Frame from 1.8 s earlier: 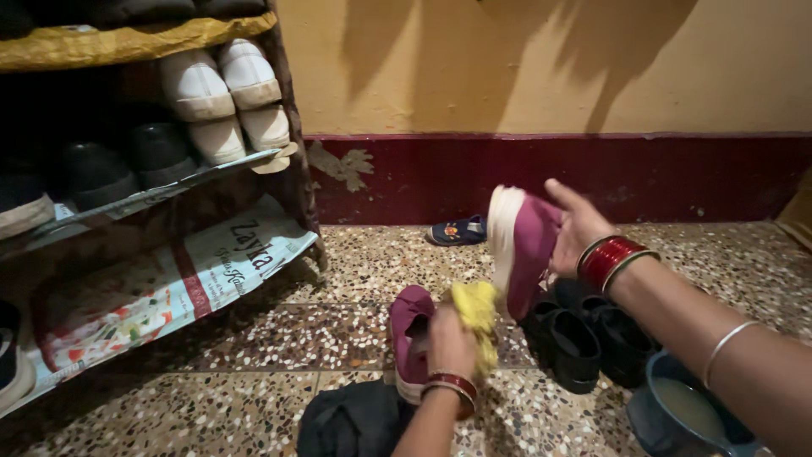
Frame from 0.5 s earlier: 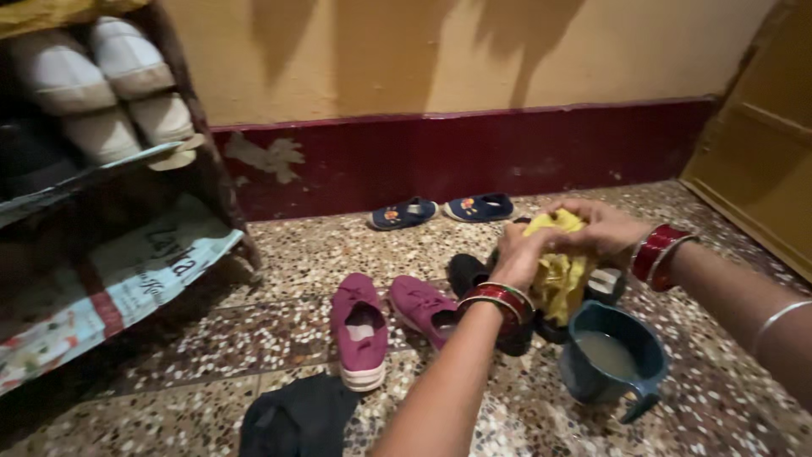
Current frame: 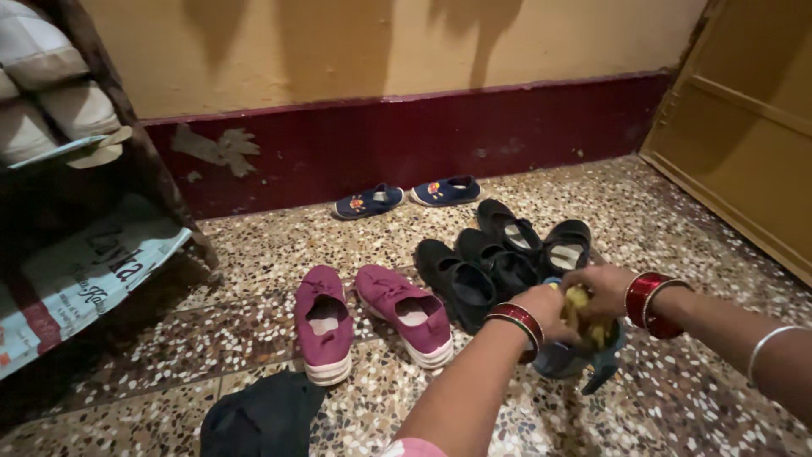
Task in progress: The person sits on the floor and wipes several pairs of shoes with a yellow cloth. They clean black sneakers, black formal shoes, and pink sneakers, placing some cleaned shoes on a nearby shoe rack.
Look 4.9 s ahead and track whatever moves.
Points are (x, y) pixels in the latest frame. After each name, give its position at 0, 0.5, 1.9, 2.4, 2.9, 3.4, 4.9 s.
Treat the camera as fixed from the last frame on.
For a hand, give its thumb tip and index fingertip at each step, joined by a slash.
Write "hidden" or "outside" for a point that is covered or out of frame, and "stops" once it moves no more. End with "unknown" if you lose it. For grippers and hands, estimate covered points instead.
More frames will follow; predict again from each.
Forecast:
yellow cloth: (582, 314) hidden hidden hidden hidden (590, 286) (602, 299)
left hand: (577, 342)/(559, 315) (574, 339)/(570, 340) (579, 356)/(576, 346) (591, 355)/(587, 345) (591, 328)/(586, 316) (578, 264)/(568, 251) (598, 323)/(583, 287)
right hand: (581, 320)/(564, 293) (588, 348)/(566, 317) (579, 333)/(570, 322) (590, 333)/(567, 318) (596, 346)/(559, 292) (582, 320)/(575, 300) (586, 307)/(581, 290)

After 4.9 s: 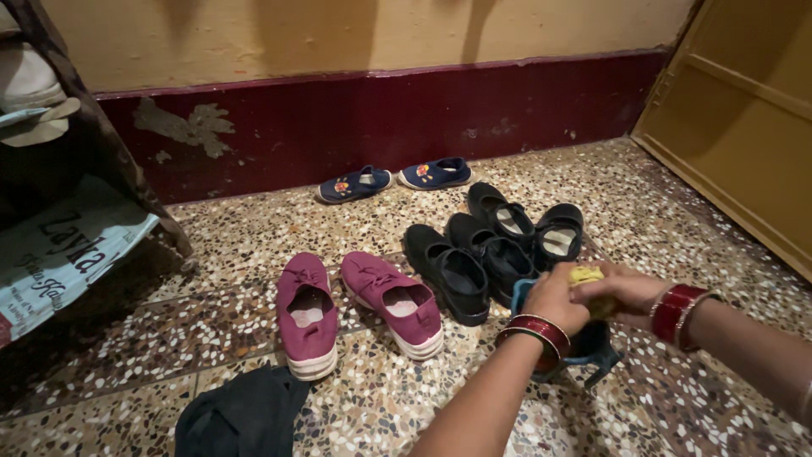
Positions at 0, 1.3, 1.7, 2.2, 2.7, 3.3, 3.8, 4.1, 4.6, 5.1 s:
yellow cloth: (589, 286) (596, 322) (586, 311) (575, 300) (583, 299) (569, 298) (559, 298) (568, 267) hidden hidden
left hand: (585, 310)/(569, 272) (565, 322)/(571, 287) (564, 320)/(559, 309) (572, 323)/(557, 284) (564, 308)/(565, 277) (573, 311)/(555, 299) (557, 328)/(544, 307) (537, 306)/(581, 245) (566, 295)/(576, 274) (559, 313)/(552, 303)
right hand: (573, 293)/(568, 276) (584, 333)/(576, 319) (580, 326)/(591, 315) (576, 315)/(576, 297) (575, 320)/(573, 307) (572, 310)/(580, 298) (573, 308)/(561, 291) (574, 292)/(589, 297) (568, 316)/(587, 315) (561, 319)/(573, 300)

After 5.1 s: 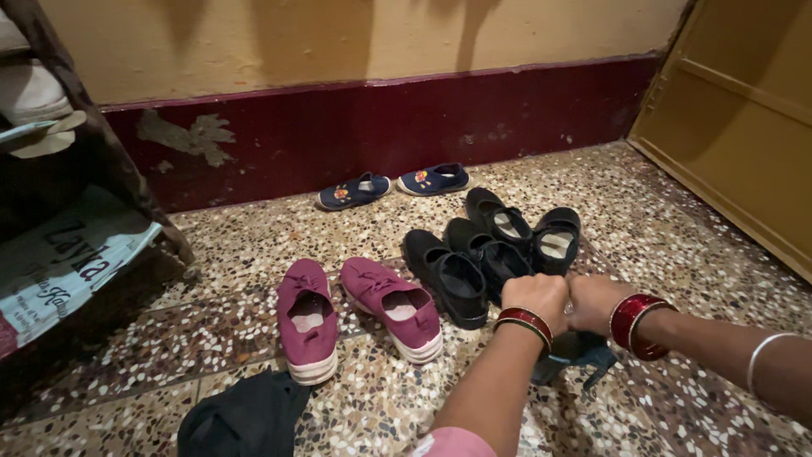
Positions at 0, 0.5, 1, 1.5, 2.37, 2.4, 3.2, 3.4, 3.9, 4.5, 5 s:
yellow cloth: hidden hidden (566, 299) (565, 294) (559, 298) (558, 297) (500, 230) (470, 216) (384, 222) (319, 271) (323, 321)
left hand: (560, 316)/(553, 305) (566, 313)/(552, 299) (566, 314)/(551, 289) (549, 296)/(552, 282) (562, 313)/(546, 300) (563, 312)/(546, 299) (497, 216)/(477, 217) (463, 231)/(451, 202) (387, 229)/(372, 183) (308, 256)/(299, 243) (301, 275)/(297, 267)
right hand: (562, 321)/(574, 302) (579, 312)/(557, 280) (573, 315)/(565, 299) (564, 326)/(577, 321) (575, 304)/(543, 266) (575, 304)/(542, 266) (508, 229)/(507, 212) (481, 226)/(479, 204) (405, 208)/(401, 200) (396, 264)/(389, 270) (402, 274)/(396, 278)

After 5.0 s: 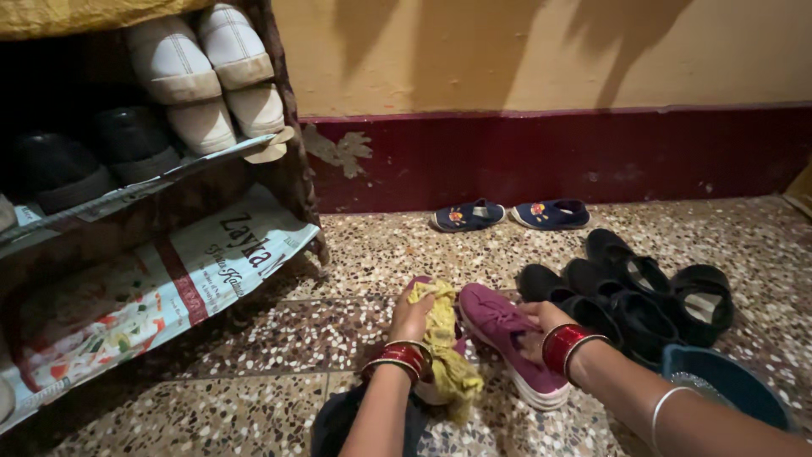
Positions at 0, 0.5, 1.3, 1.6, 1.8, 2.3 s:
yellow cloth: (445, 343) (454, 338) (494, 317) (503, 312) (514, 314) (545, 332)
pink sneaker with white sole: (510, 340) (501, 325) (498, 301) (501, 327) (498, 335) (518, 314)
left hand: (431, 294)/(424, 284) (413, 289)/(431, 297) (515, 320)/(477, 290) (502, 308)/(491, 292) (514, 312)/(506, 297) (539, 323)/(531, 294)
right hand: (522, 309)/(514, 311) (531, 319)/(537, 326) (526, 309)/(529, 307) (522, 311)/(518, 312) (526, 313)/(525, 331) (561, 290)/(546, 308)

